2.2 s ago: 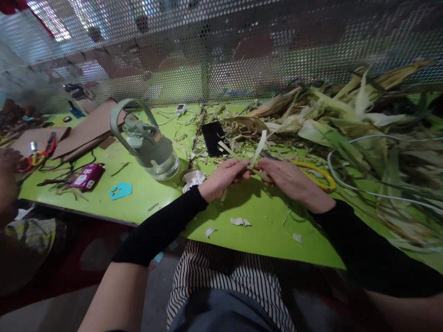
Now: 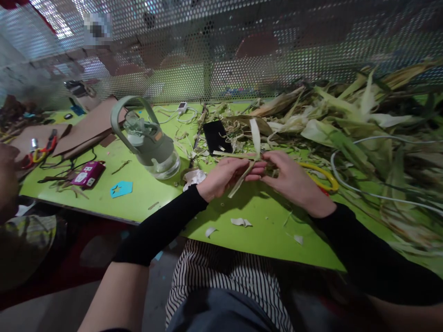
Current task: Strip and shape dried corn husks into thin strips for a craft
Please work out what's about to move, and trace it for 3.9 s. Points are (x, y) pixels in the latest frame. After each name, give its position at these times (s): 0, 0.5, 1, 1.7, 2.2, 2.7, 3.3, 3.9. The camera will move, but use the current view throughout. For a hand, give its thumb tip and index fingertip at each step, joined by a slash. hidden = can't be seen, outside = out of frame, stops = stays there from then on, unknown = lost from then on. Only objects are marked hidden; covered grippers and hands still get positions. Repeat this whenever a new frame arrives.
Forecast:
thin corn husk strips: (257, 159) (257, 162) (250, 160) (258, 170) (259, 177) (257, 184) (258, 167) (259, 166)
left hand: (250, 162)/(261, 162) (255, 164)/(257, 167) (252, 161)/(251, 159) (257, 179)/(259, 175) (262, 190)/(262, 192) (272, 197)/(268, 196) (258, 163)/(268, 168) (256, 161)/(261, 167)
right hand: (255, 172)/(257, 167) (258, 174)/(249, 173) (253, 181)/(244, 185) (259, 160)/(262, 168) (252, 171)/(255, 171) (250, 174)/(255, 175) (255, 162)/(251, 169) (258, 158)/(254, 165)

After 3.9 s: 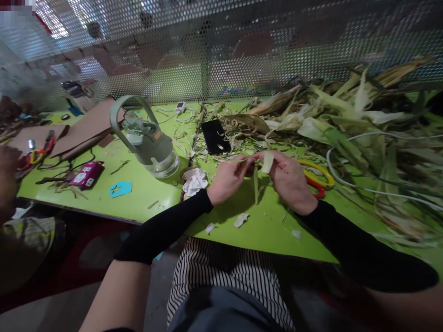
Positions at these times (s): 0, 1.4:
left hand: (254, 159)/(258, 164) (251, 163)/(250, 173)
right hand: (256, 155)/(251, 163) (249, 163)/(255, 164)

